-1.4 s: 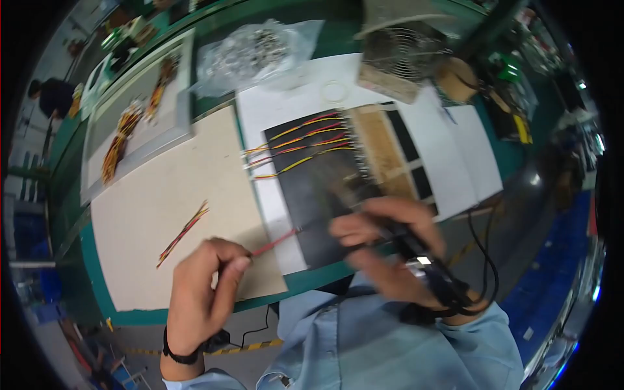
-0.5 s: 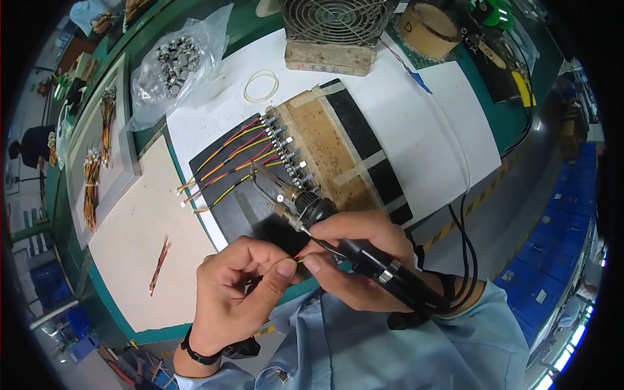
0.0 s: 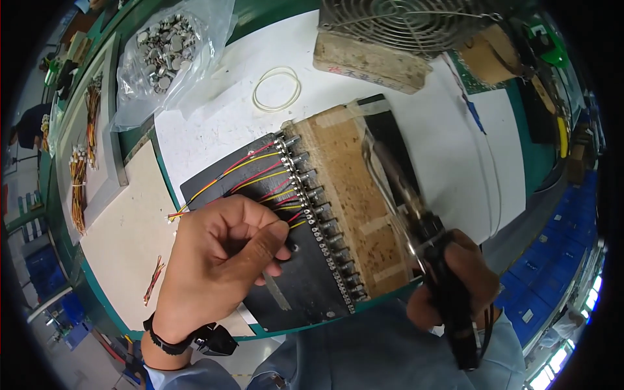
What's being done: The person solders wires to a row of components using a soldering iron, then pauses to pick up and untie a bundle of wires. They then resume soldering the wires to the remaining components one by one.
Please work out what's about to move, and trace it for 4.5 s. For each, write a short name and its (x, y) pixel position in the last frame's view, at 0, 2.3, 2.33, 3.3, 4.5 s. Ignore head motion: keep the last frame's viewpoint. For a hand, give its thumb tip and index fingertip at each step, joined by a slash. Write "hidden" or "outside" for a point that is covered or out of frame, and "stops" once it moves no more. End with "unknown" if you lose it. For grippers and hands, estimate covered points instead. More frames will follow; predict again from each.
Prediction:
black soldering iron: (429, 249) (393, 286) (393, 286) (386, 280) (398, 290)
right hand: (385, 315)/(421, 273) (391, 351)/(418, 295) (391, 350)/(417, 295) (397, 351)/(410, 287) (398, 353)/(420, 298)

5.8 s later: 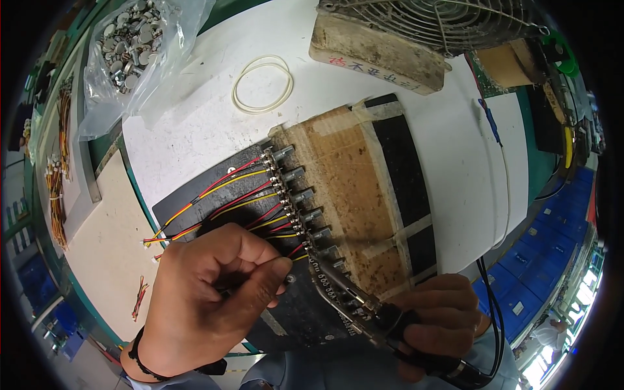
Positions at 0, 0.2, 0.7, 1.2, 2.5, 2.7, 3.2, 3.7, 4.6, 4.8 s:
black soldering iron: (392, 322) (393, 320) (410, 311) (414, 313) (419, 306) (429, 301) (386, 372) (341, 377) (355, 361) (337, 380)
red, yellow and black wire lead: (290, 257) (290, 257) (291, 254) (260, 263) (233, 278) stops
red, yellow and black wire lead: hidden hidden hidden hidden (131, 291) (137, 289) (184, 348) (284, 376) (303, 368) (300, 383)
right hand: (392, 378)/(416, 330) (396, 386)/(418, 333) (396, 375)/(433, 323) (380, 341)/(427, 310) (386, 299)/(435, 291) (390, 303)/(442, 283) (337, 370)/(357, 368) (303, 375)/(314, 378) (317, 367)/(324, 373) (317, 384)/outside

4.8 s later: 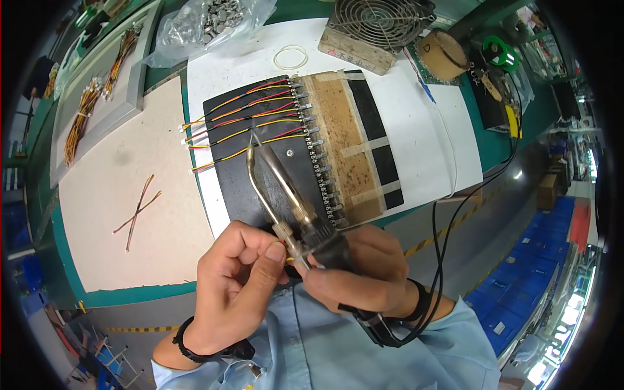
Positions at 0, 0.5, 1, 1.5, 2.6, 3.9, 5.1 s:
black soldering iron: (327, 246) (343, 229) (359, 202) (361, 187) (378, 206) (383, 208) (383, 203)
red, yellow and black wire lead: (288, 258) (291, 253) (296, 226) (301, 207) (302, 169) hidden hidden
left hand: (278, 254)/(276, 253) (286, 256)/(279, 256) (292, 227)/(283, 228) (294, 195)/(290, 203) (290, 159)/(285, 165) unknown
right hand: (304, 265)/(316, 268) (306, 253)/(319, 233) (319, 232)/(345, 194) (326, 216)/(347, 176) (378, 257)/(397, 203) (393, 253)/(409, 205) (378, 247)/(400, 198)

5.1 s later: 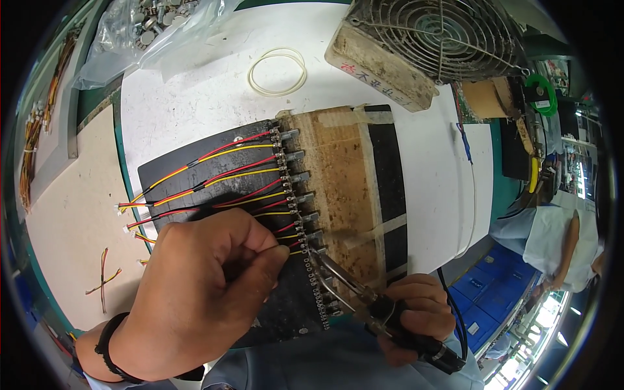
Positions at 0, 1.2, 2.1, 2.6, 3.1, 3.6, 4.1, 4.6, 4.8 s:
black soldering iron: (384, 312) (379, 316) (428, 270) (429, 235) (435, 248) (426, 271) (440, 293) (337, 370) (340, 368)
red, yellow and black wire lead: hidden (288, 251) (230, 259) (206, 261) (197, 273) (223, 265) stops
red, yellow and black wire lead: (102, 280) (102, 280) (102, 280) (102, 280) (102, 280) (105, 261) (66, 249) (273, 375) (282, 382)
right hand: (371, 358)/(406, 316) (376, 368)/(403, 322) (435, 308)/(452, 258) (435, 261)/(432, 217) (436, 260)/(438, 217) (424, 297)/(434, 237) (422, 324)/(444, 255) (291, 377)/(305, 373) (304, 381)/(323, 372)

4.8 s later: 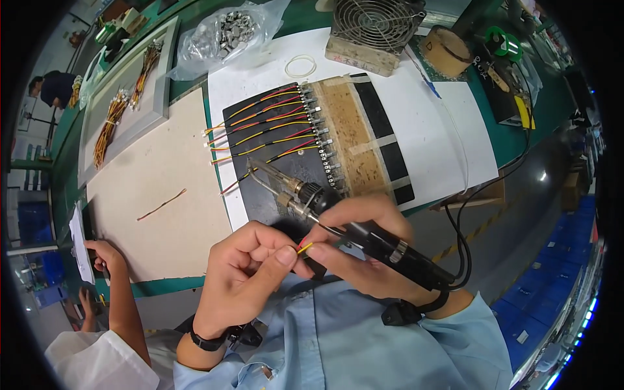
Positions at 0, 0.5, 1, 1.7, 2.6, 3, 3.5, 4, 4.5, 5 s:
black soldering iron: (346, 224) (348, 217) (344, 220) (342, 224) (361, 197) (369, 186) (400, 179) (385, 205) (383, 202) (389, 203)
red, yellow and black wire lead: (295, 252) (291, 243) (296, 251) (303, 247) (309, 229) (315, 208) (311, 169) (312, 176) stops
left hand: (288, 250)/(290, 248) (282, 244)/(284, 248) (287, 250)/(288, 251) (296, 251)/(291, 246) (312, 231)/(304, 228) (310, 203)/(304, 205) (309, 164)/(305, 171) (305, 170)/(301, 175) (307, 170)/(302, 175) unknown
right hand: (316, 252)/(328, 215) (318, 246)/(331, 215) (315, 252)/(329, 214) (313, 246)/(328, 215) (330, 227)/(354, 188) (345, 215)/(365, 178) (384, 232)/(407, 179) (394, 252)/(402, 202) (387, 244)/(398, 199) (393, 229)/(405, 200)

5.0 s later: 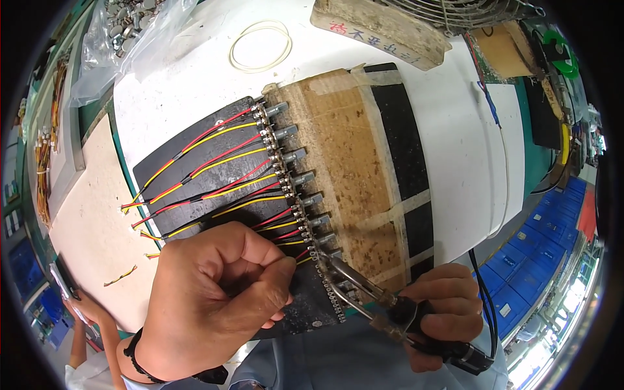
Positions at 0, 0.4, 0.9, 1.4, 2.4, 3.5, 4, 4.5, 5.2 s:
black soldering iron: (405, 314) (408, 314) (400, 319) (401, 316) (396, 322) (404, 320) (420, 299) (462, 275) (351, 349)
red, yellow and black wire lead: (121, 277) (121, 277) (121, 277) (121, 277) (121, 277) (121, 277) (121, 277) (126, 269) (289, 354)
right hand: (404, 353)/(427, 322) (413, 373)/(433, 322) (401, 357)/(426, 328) (402, 365)/(420, 326) (403, 376)/(415, 332) (402, 357)/(429, 327) (413, 337)/(418, 298) (461, 329)/(483, 253) (305, 358)/(332, 360)

